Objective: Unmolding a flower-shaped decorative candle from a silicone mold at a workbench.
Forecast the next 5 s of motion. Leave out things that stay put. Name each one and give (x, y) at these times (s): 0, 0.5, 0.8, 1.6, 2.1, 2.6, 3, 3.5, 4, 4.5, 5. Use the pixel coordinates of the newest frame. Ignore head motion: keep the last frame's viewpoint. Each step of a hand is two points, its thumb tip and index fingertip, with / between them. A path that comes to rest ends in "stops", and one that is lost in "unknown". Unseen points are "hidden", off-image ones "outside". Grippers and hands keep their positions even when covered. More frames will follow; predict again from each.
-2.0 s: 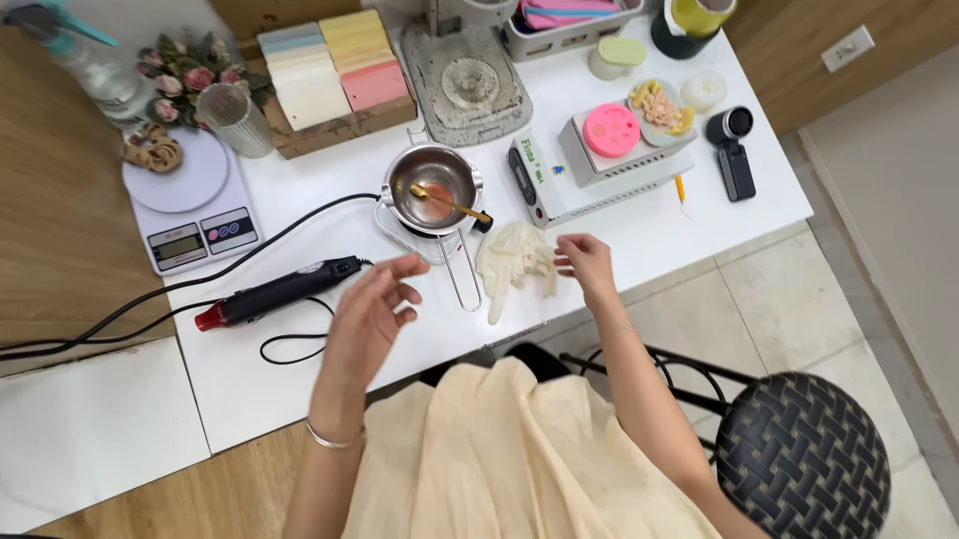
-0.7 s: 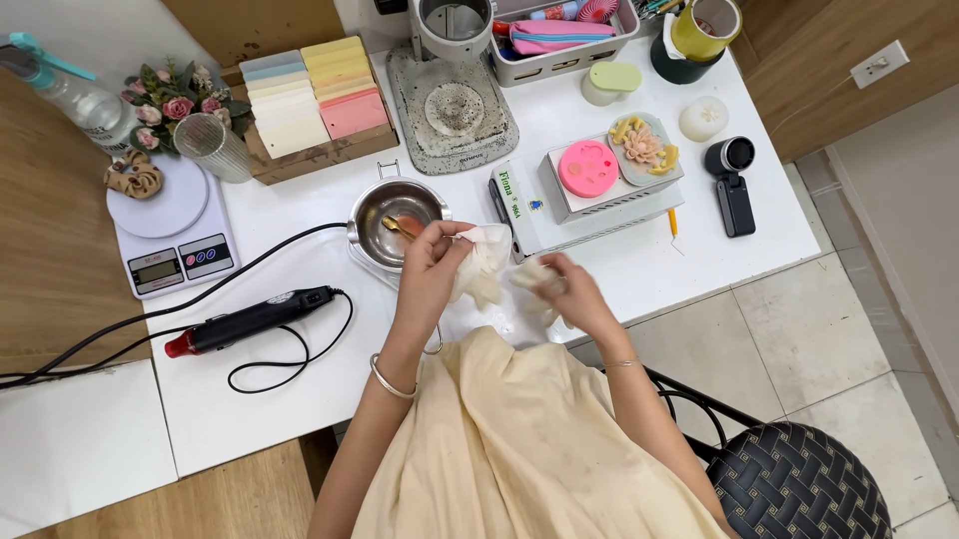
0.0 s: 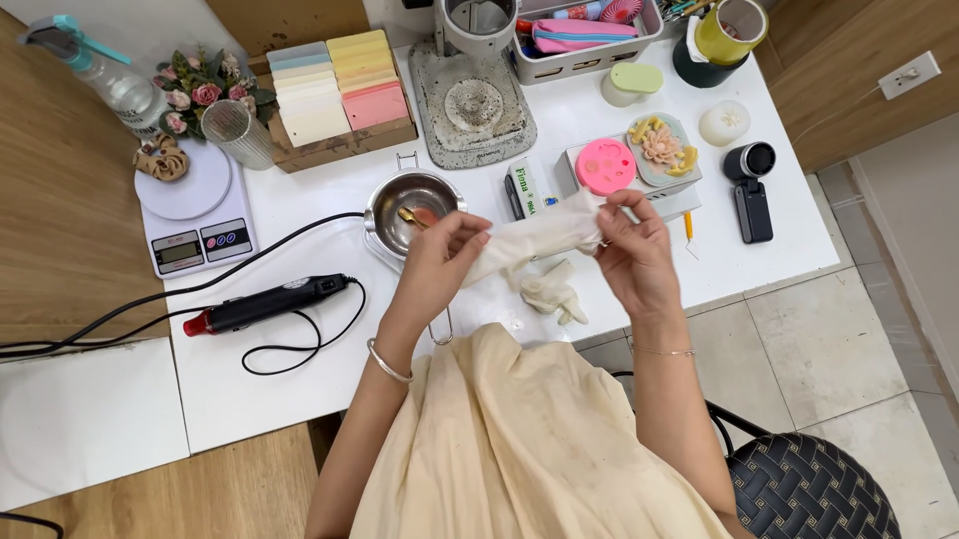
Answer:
white latex glove: (536, 237) (563, 272) (548, 266) (549, 243) (575, 256) (553, 260) (551, 295) (542, 303) (532, 294) (531, 273) (552, 284)
left hand: (484, 237)/(487, 230) (595, 271)/(564, 261) (544, 266)/(542, 264) (549, 230)/(564, 218) (572, 228)/(585, 213) (557, 294)/(545, 290) (557, 311)/(542, 311) (548, 291)/(537, 297) (548, 272)/(540, 277) (589, 313)/(575, 304) (558, 328)/(547, 319)
right hand: (607, 216)/(615, 199) (599, 252)/(601, 234) (554, 267)/(558, 262) (553, 273)/(553, 272) (574, 241)/(565, 254) (578, 294)/(570, 289) (557, 290)/(557, 284) (564, 283)/(564, 278) (536, 299)/(530, 288) (566, 295)/(553, 290) (575, 291)/(565, 279)

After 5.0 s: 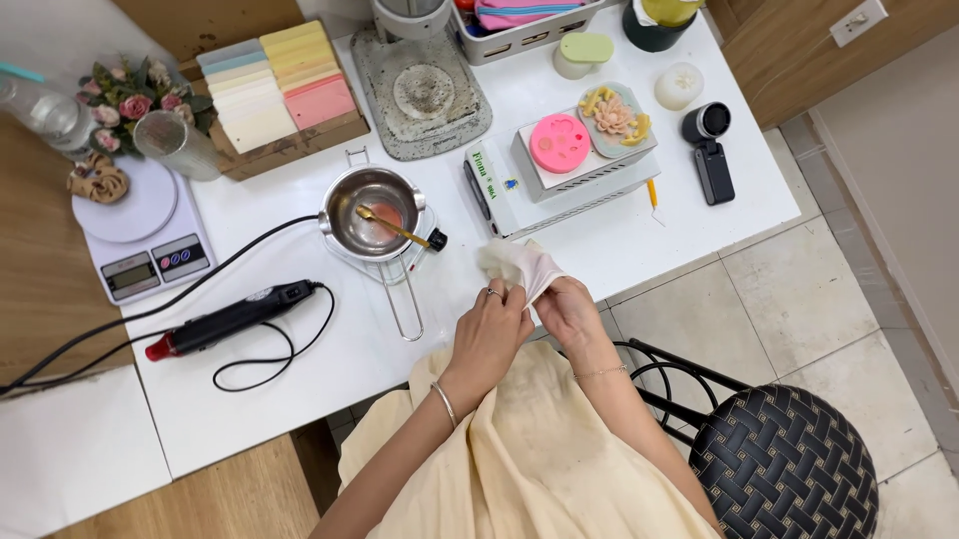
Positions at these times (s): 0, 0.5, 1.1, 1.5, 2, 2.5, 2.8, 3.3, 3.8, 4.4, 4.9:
white latex glove: (524, 266) (532, 277) (489, 274) (514, 269) (522, 263) (554, 287) (553, 293) (572, 292) (564, 294) (546, 299) (525, 276)
left hand: (525, 312)/(513, 303) (525, 335)/(512, 330) (555, 312)/(544, 309) (581, 341)/(565, 332) (549, 318)/(539, 288) (495, 235)/(507, 241) (489, 207)/(486, 220) (522, 242)/(533, 269) (502, 245)/(495, 246) (539, 342)/(526, 334) (518, 331)/(512, 340)
right hand: (543, 272)/(533, 261) (557, 269)/(545, 260) (539, 277)/(520, 267) (522, 281)/(506, 254) (526, 259)/(499, 229) (578, 254)/(534, 243) (588, 271)/(548, 246) (588, 262)/(544, 243) (612, 274)/(559, 251) (575, 280)/(547, 256) (528, 275)/(525, 242)

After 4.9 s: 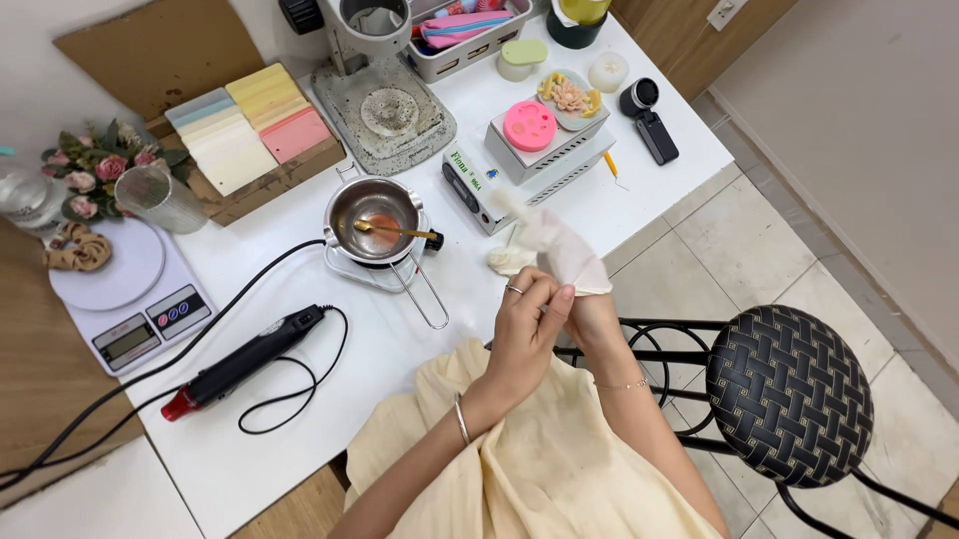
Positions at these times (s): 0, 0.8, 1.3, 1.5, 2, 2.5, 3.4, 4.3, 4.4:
white latex glove: (560, 250) (632, 180) (678, 62) (673, 64) (673, 92) (668, 74) (663, 95) (647, 65) (633, 87)
light green oval wax piece: (523, 54) (523, 54) (523, 54) (523, 54) (497, 56) outside (497, 66) (507, 63) (507, 63)
left hand: (573, 297)/(566, 309) (637, 241)/(619, 234) (650, 119)/(650, 93) (534, 49)/(529, 24) (498, 62)/(485, 53) outside (502, 89)/(483, 49) (580, 149)/(558, 160) (539, 165)/(534, 170)
right hand: (560, 250)/(546, 222) (647, 147)/(619, 142) (682, 34)/(646, 14) (670, 34)/(634, 30) (634, 90)/(636, 70) (639, 60)/(628, 57) (656, 69)/(633, 73) (656, 12)/(582, 17) (633, 32)/(555, 43)

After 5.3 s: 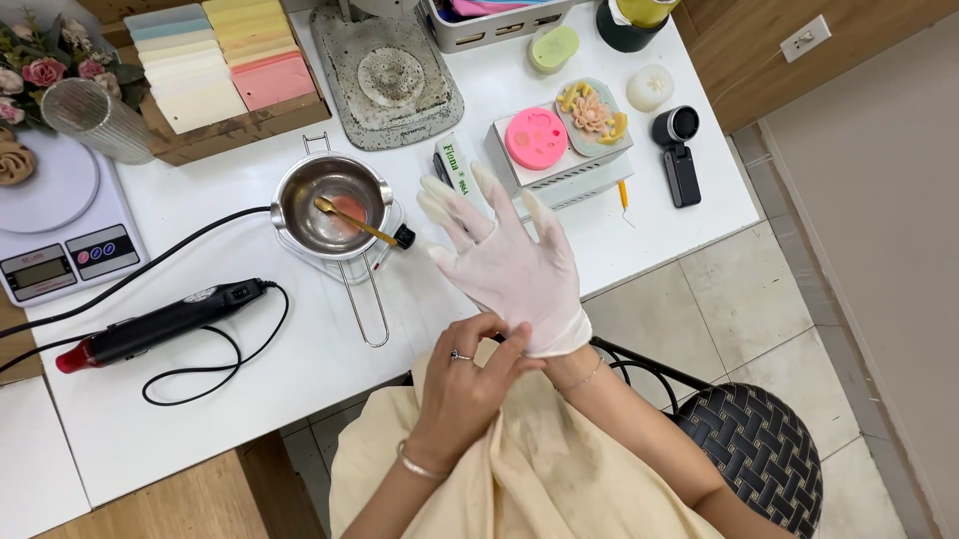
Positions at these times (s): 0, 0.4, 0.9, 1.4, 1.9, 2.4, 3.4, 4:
white latex glove: (517, 269) (511, 272) (544, 256) (523, 269) (616, 257) (629, 195) (661, 138) (680, 118)
flower candle in translucent silicone mold: (592, 115) (592, 115) (592, 115) (592, 115) (592, 115) (592, 115) (591, 117) (611, 101)
left hand: (537, 364)/(523, 325) (539, 376)/(528, 369) (551, 359)/(539, 351) (577, 418)/(572, 386) (492, 353)/(488, 335) (547, 325)/(537, 309) (618, 174)/(578, 151) (602, 155)/(561, 145)
right hand: (539, 211)/(487, 167) (516, 202)/(459, 174) (542, 181)/(491, 157) (522, 198)/(460, 182) (572, 224)/(585, 193) (586, 171)/(586, 140) (627, 93)/(612, 97) (641, 78)/(636, 84)

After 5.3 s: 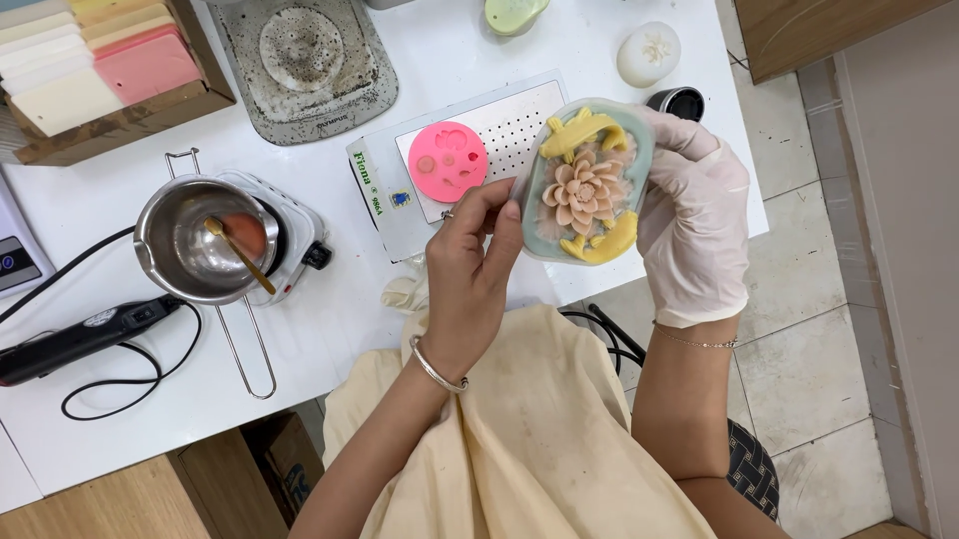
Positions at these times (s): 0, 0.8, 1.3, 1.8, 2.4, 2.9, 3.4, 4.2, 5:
white latex glove: (694, 225) (686, 224) (644, 230) (640, 229) (638, 221) (639, 231) (643, 244) (654, 224) (685, 220)
flower candle in translucent silicone mold: (587, 184) (574, 198) (542, 207) (545, 208) (531, 199) (545, 204) (575, 208) (591, 219) (565, 225)
left hand: (514, 209)/(518, 189) (507, 194)/(523, 186) (485, 177)/(503, 199) (487, 178)/(504, 201) (470, 169)/(501, 181) (487, 168)/(508, 192) (517, 166)/(540, 190) (551, 181)/(551, 187) (519, 191)/(529, 181)
right hand: (646, 152)/(639, 121) (641, 143)/(630, 140) (605, 154)/(585, 146) (606, 154)/(590, 150) (586, 158)/(576, 137) (598, 162)/(571, 152) (624, 166)/(598, 165) (650, 178)/(626, 171) (616, 185)/(617, 181)

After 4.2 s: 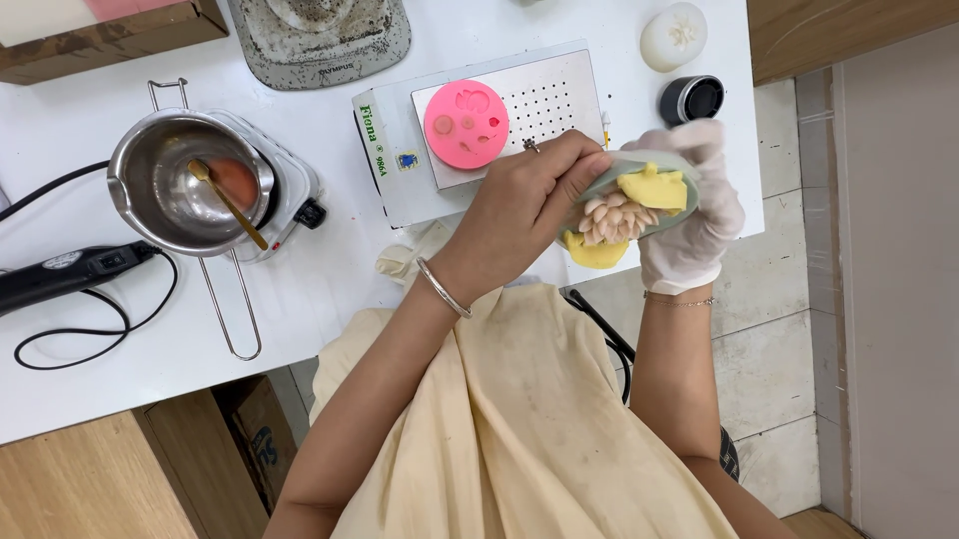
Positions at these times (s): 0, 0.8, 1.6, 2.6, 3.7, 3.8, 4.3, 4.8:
white latex glove: (695, 217) (725, 216) (696, 207) (684, 205) (643, 236) (644, 239) (672, 239) (697, 235)
flower candle in translucent silicone mold: (626, 207) (597, 210) (601, 202) (592, 198) (483, 195) (486, 196) (518, 196) (571, 174)
left hand: (599, 162)/(593, 169) (557, 170)/(570, 160) (566, 145)/(562, 162) (551, 147)/(551, 161) (490, 187)/(512, 180) (496, 192)/(519, 186) (517, 166)/(537, 167) (536, 119)/(536, 149)
right hand: (697, 169)/(672, 159) (656, 173)/(657, 169) (647, 146)/(633, 136) (632, 134)/(619, 132) (567, 178)/(583, 137) (567, 183)/(585, 145) (594, 174)/(614, 166) (647, 165)/(612, 137)

